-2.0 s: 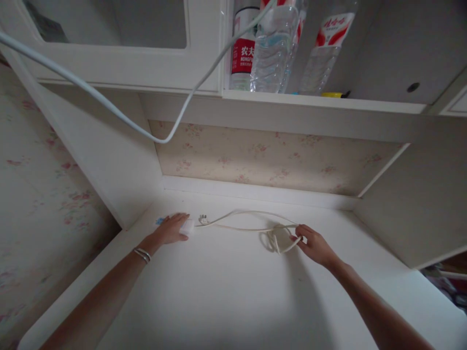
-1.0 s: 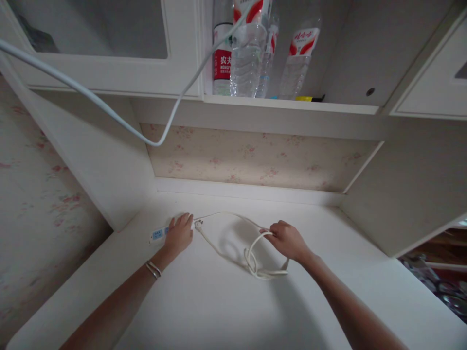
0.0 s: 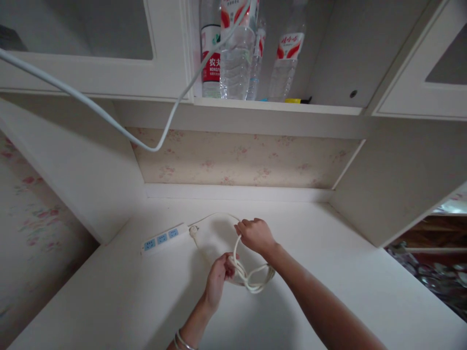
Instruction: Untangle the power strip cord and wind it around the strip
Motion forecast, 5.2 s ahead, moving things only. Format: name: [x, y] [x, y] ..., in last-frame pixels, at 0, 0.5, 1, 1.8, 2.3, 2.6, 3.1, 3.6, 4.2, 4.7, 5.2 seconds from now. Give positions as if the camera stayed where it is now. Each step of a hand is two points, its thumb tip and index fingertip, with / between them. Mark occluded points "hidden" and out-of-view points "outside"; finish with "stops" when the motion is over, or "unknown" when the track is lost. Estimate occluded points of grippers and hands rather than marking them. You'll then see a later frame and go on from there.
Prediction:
white power strip with cord: [228, 253] [228, 253] [228, 247] [226, 249] [229, 243] [224, 246] [221, 249] [220, 249] [219, 248] [220, 253] [223, 248]
left hand: [225, 255]/[237, 259] [230, 256]/[237, 261] [223, 237]/[238, 243] [233, 273]/[238, 274] [233, 264]/[237, 268] [233, 264]/[239, 272] [233, 264]/[234, 267] [234, 269]/[232, 270] [211, 271]/[206, 271] [221, 267]/[216, 272] [218, 274]/[213, 272]
right hand: [238, 227]/[241, 231] [249, 239]/[247, 228] [268, 270]/[256, 273] [259, 252]/[249, 256] [260, 253]/[252, 256] [249, 260]/[241, 267] [244, 274]/[241, 272] [254, 260]/[245, 254] [288, 224]/[286, 230] [288, 233]/[285, 236] [317, 232]/[308, 237]

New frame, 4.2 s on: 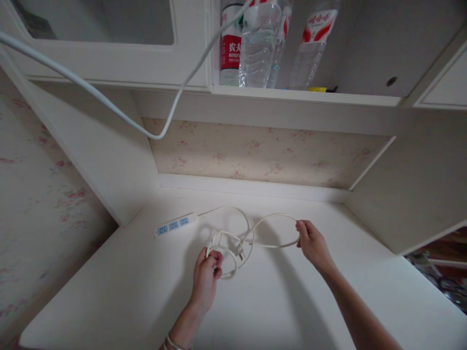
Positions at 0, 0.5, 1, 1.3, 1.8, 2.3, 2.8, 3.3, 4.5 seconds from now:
white power strip with cord: [228, 238] [229, 243] [232, 239] [234, 238] [230, 238] [229, 240] [230, 239] [235, 241] [241, 238]
left hand: [220, 259]/[215, 258] [229, 256]/[224, 261] [226, 262]/[221, 260] [226, 261]/[221, 258] [229, 261]/[227, 251] [237, 260]/[237, 255] [241, 267]/[244, 260] [251, 280]/[254, 266] [221, 261]/[228, 254]
right hand: [300, 221]/[296, 227] [300, 230]/[296, 232] [332, 231]/[321, 236] [334, 244]/[326, 251] [278, 268]/[278, 286] unknown

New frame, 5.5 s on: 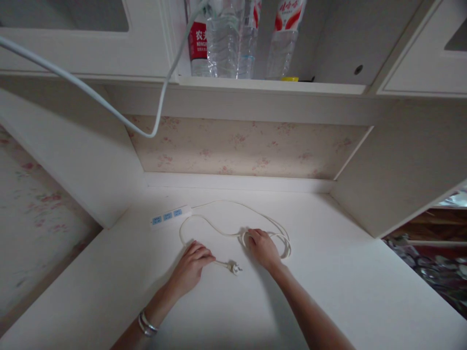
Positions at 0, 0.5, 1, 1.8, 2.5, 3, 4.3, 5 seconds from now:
white power strip with cord: [226, 234] [221, 231] [219, 231] [225, 232] [228, 235] [230, 237] [232, 219] [237, 234]
left hand: [202, 261]/[218, 260] [229, 251]/[231, 247] [235, 237]/[238, 233] [225, 234]/[227, 229] [225, 228]/[229, 223] [219, 222]/[223, 218] [234, 219]/[241, 209] [231, 233]/[235, 227]
right hand: [252, 238]/[246, 233] [253, 235]/[246, 232] [252, 242]/[241, 236] [252, 248]/[247, 250] [253, 252]/[249, 264] [265, 240]/[255, 246] [281, 162]/[263, 157] [278, 197]/[274, 185]

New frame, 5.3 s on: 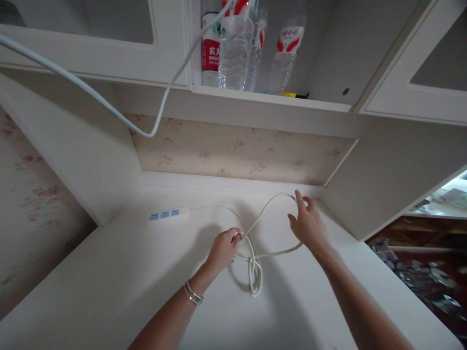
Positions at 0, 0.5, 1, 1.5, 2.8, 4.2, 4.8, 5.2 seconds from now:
white power strip with cord: [242, 235] [245, 235] [238, 238] [239, 241] [234, 230] [228, 236] [224, 241] [221, 240]
left hand: [239, 235]/[243, 238] [243, 235]/[244, 239] [234, 235]/[235, 242] [230, 229]/[230, 240] [231, 211]/[235, 210] [229, 313]/[233, 285] [216, 251]/[224, 247] [217, 253]/[225, 252]
right hand: [291, 215]/[293, 194] [253, 240]/[248, 233] [268, 232]/[261, 230] [291, 220]/[290, 218] [259, 250]/[252, 245] [277, 235]/[273, 230] [270, 239]/[266, 229] [231, 286]/[232, 277]

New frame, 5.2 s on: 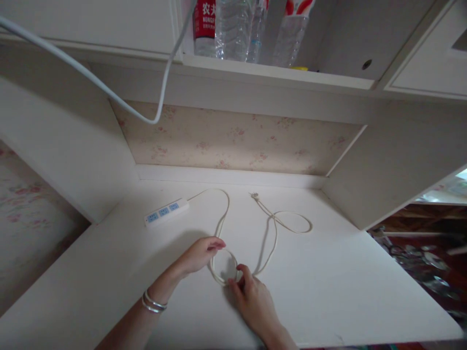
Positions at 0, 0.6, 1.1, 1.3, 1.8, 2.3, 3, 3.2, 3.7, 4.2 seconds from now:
white power strip with cord: [222, 235] [218, 238] [225, 236] [226, 235] [229, 232] [227, 234] [231, 237] [229, 234] [232, 232] [231, 227]
left hand: [218, 249]/[227, 247] [221, 272]/[228, 277] [228, 273]/[222, 275] [211, 243]/[212, 250] [199, 255]/[203, 247] [212, 278]/[213, 286] [253, 255]/[258, 252] [247, 255]/[255, 252] [222, 258]/[229, 252] [178, 239]/[164, 251]
right hand: [234, 281]/[234, 272] [249, 266]/[245, 249] [268, 249]/[259, 240] [268, 247]/[261, 239] [268, 235]/[265, 235] [266, 233]/[262, 232] [272, 245]/[266, 243] [273, 243]/[269, 240] [280, 235]/[276, 237] [285, 233]/[280, 237]

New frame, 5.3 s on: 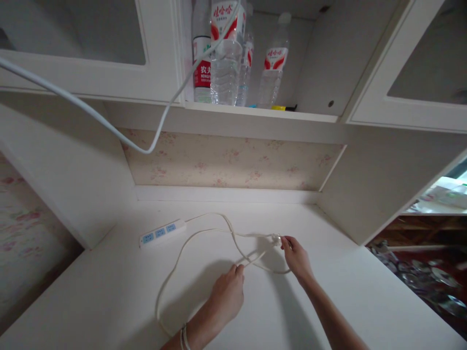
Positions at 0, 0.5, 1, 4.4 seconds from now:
white power strip with cord: [231, 243] [226, 242] [224, 233] [222, 233]
left hand: [239, 278]/[245, 271] [207, 253]/[213, 247] [178, 255]/[184, 245] [124, 249]/[107, 250]

